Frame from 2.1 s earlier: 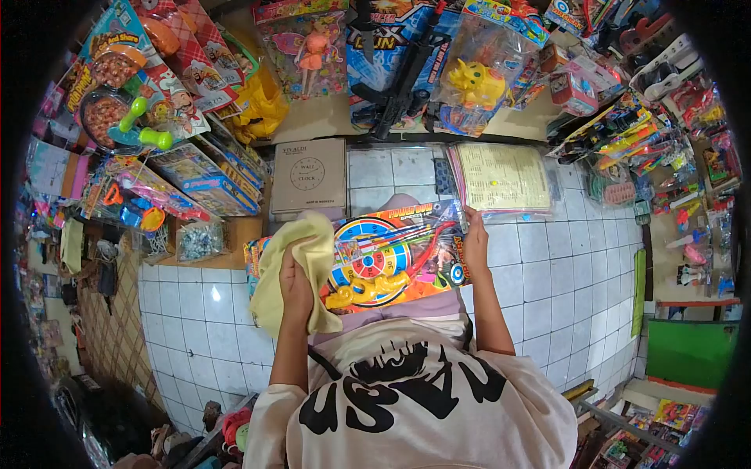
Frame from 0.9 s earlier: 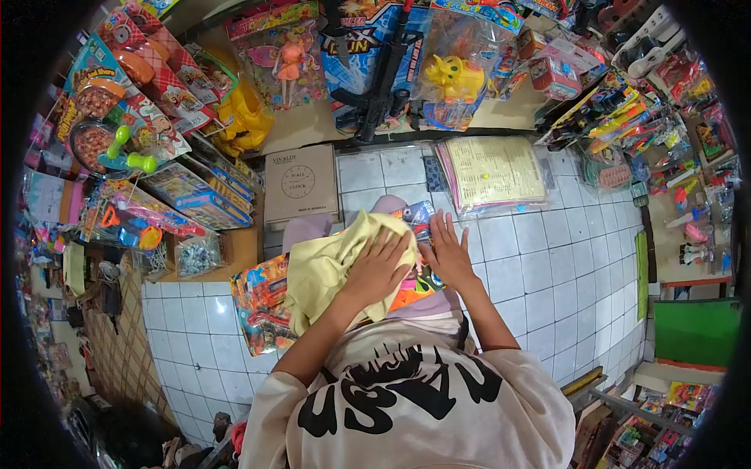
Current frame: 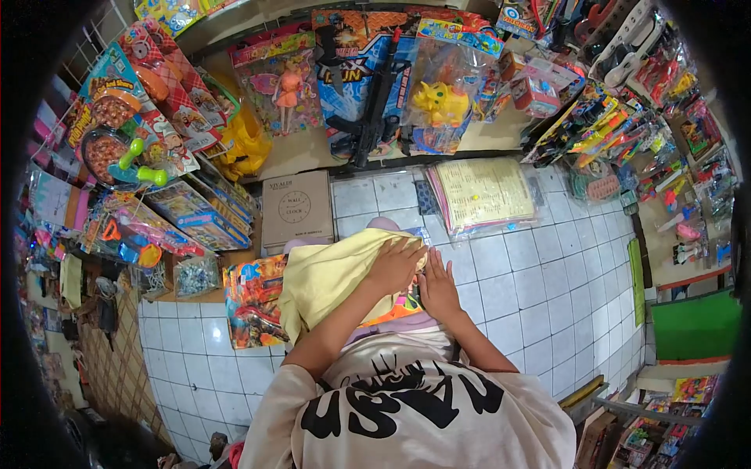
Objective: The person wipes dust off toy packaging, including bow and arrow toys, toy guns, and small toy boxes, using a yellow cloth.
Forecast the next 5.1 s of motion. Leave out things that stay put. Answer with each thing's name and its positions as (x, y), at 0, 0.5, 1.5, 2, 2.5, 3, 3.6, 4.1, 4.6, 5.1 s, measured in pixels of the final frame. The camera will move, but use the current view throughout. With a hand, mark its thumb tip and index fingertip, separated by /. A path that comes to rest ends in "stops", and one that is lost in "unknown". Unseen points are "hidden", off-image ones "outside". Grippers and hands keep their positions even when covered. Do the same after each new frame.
yellow cloth: (340, 272) (335, 285) (319, 296) (333, 285) (318, 301) (330, 287) (308, 295) (324, 283) (309, 309) (228, 318)
left hand: (414, 269)/(424, 246) (389, 281)/(393, 268) (374, 321)/(372, 293) (407, 275)/(412, 253) (361, 331)/(375, 306) (390, 286)/(398, 267) (319, 313)/(317, 305) (384, 266)/(387, 253) (318, 297)/(319, 285) (183, 326)/(184, 309)

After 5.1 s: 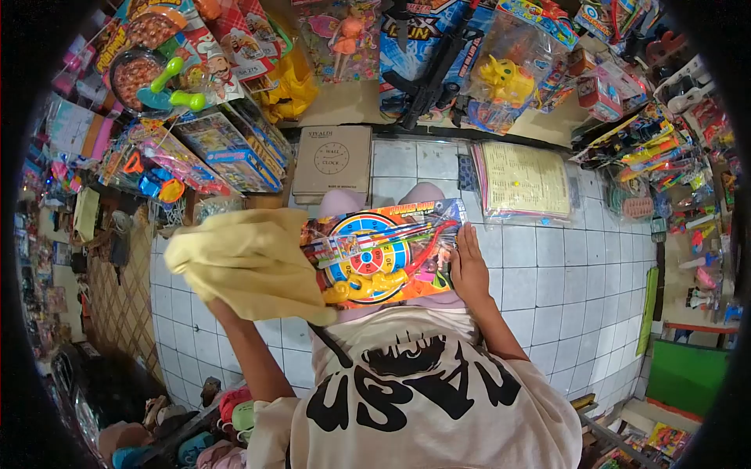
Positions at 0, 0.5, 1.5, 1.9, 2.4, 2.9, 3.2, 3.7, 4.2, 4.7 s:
yellow cloth: (249, 264) (286, 257) (285, 252) (304, 252) (281, 259) (290, 248) (313, 226) (331, 227) (295, 235) (324, 229)
bow and arrow toy package: (354, 258) (357, 259) (357, 260) (360, 256) (360, 258) (373, 249) (390, 233) (392, 234) (388, 235) hidden
left hand: (198, 267)/(201, 248) (342, 247)/(333, 218) (326, 261)/(322, 240) (384, 249)/(385, 225) (320, 268)/(319, 244) (342, 251)/(341, 226) (365, 227)/(370, 206) (410, 227)/(410, 204) (322, 242)/(323, 219) (381, 233)/(379, 207)
right hand: (456, 252)/(463, 228) (455, 253)/(462, 229) (454, 251)/(460, 228) (458, 253)/(464, 229) (448, 244)/(464, 219) (409, 244)/(411, 213) (435, 231)/(438, 199) (433, 237)/(439, 200) (432, 237)/(437, 200) unknown

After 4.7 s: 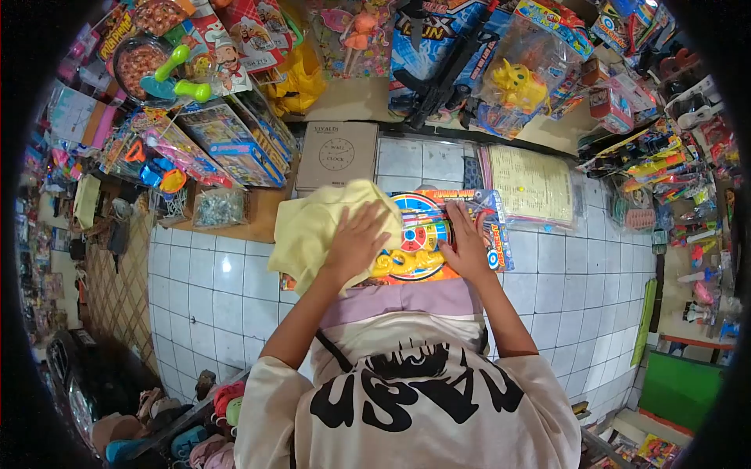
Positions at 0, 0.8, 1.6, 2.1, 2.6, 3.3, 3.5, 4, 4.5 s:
yellow cloth: (329, 229) (317, 236) (315, 228) (317, 222) (316, 218) (317, 221) (339, 220) (336, 224) (334, 227)
left hand: (386, 235)/(386, 209) (363, 257)/(367, 235) (361, 238)/(365, 223) (373, 226)/(377, 212) (375, 227)/(378, 211) (361, 215)/(361, 193) (411, 214)/(416, 187) (398, 232)/(408, 220) (412, 226)/(420, 216)

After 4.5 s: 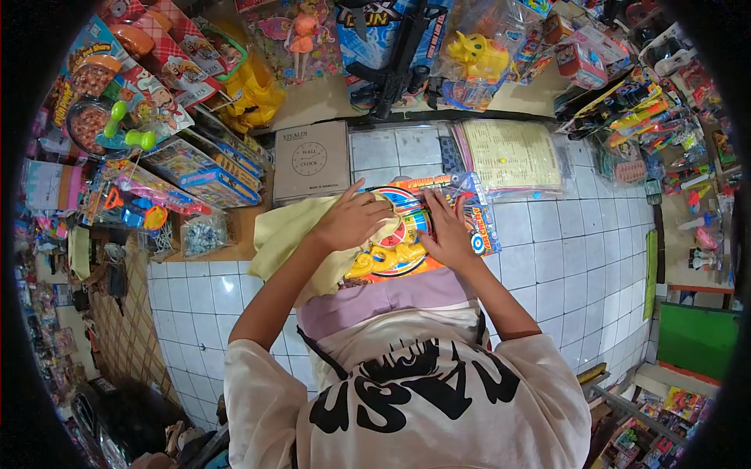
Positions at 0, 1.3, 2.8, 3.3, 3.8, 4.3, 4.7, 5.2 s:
yellow cloth: (305, 240) (296, 248) (296, 248) (298, 240) (303, 247) (296, 249) (311, 250) (314, 256)
left hand: (384, 225)/(391, 213) (332, 245)/(341, 231) (321, 258)/(331, 249) (348, 252)/(358, 236) (365, 243)/(375, 228) (336, 262)/(341, 259) (376, 280)/(395, 262) (407, 271)/(415, 254)
right hand: (419, 234)/(431, 191) (418, 231)/(424, 193) (419, 232)/(424, 194) (422, 231)/(427, 195) (421, 223)/(419, 196) (428, 218)/(429, 192) unknown

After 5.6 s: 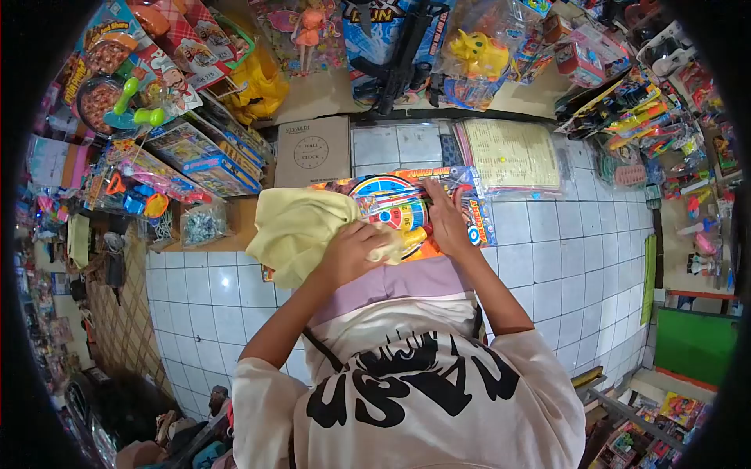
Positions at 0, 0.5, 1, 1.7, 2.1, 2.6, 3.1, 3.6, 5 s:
yellow cloth: (311, 232) (317, 229) (295, 229) (283, 222) (266, 218) (147, 308) (223, 240) (281, 232) (275, 229)
left hand: (384, 260)/(390, 236) (401, 252)/(408, 223) (338, 271)/(338, 241) (318, 260)/(315, 233) (218, 218)/(244, 199) (93, 376)/(85, 337) (235, 235)/(222, 211) (317, 227)/(305, 204) (289, 214)/(285, 214)
right hand: (432, 207)/(430, 182) (420, 213)/(418, 188) (410, 223)/(416, 189) (413, 220)/(416, 188) unknown

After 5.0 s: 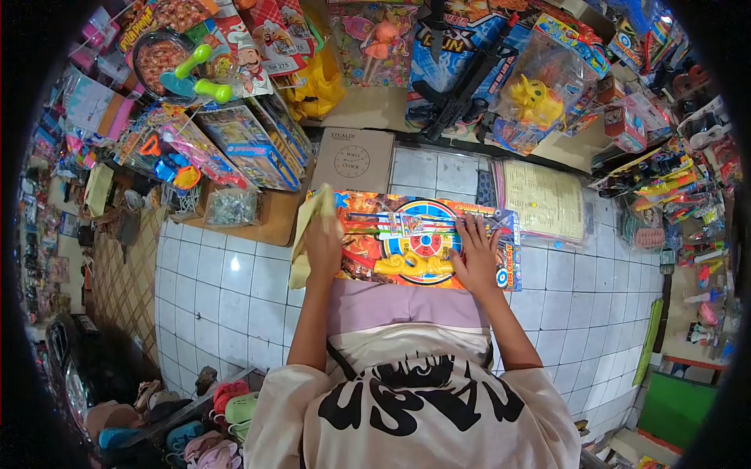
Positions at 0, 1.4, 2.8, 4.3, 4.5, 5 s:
yellow cloth: (313, 232) (313, 253) (300, 274) (321, 261) (306, 258) (316, 265)
left hand: (331, 221)/(326, 220) (345, 255)/(339, 229) (324, 272)/(315, 257) (359, 285)/(357, 264) (339, 276)/(337, 254) (352, 295)/(360, 277)

